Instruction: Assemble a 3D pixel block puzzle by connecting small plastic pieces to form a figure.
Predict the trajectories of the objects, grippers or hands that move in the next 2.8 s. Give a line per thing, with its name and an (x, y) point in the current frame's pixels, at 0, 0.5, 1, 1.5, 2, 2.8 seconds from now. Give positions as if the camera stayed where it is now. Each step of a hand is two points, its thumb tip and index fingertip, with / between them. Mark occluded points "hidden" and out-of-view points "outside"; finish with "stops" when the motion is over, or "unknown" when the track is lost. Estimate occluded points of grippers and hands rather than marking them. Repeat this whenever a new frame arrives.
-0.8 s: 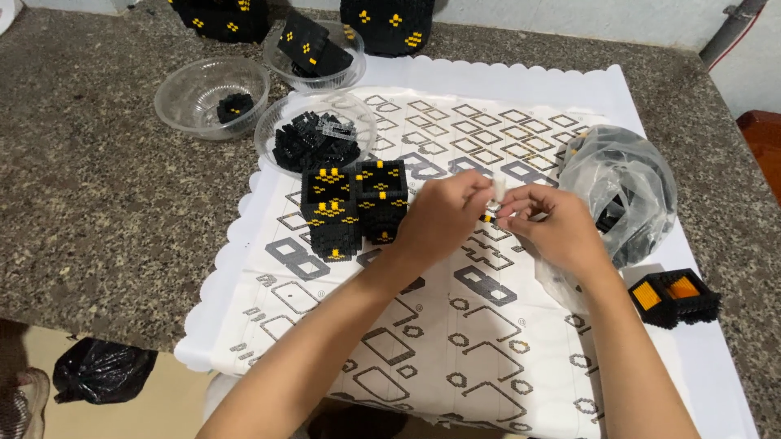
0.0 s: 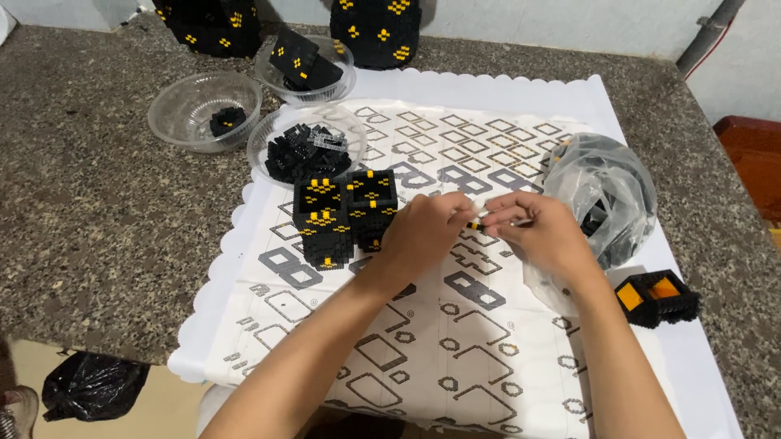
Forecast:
clear plastic bag of black pieces: (597, 207) (597, 207) (597, 207) (570, 220) stops
right hand: (493, 237)/(483, 212) (492, 243)/(493, 213) (492, 239)/(489, 212) (599, 178)/(596, 193) (586, 235)/(567, 204) (604, 238)/(574, 206)

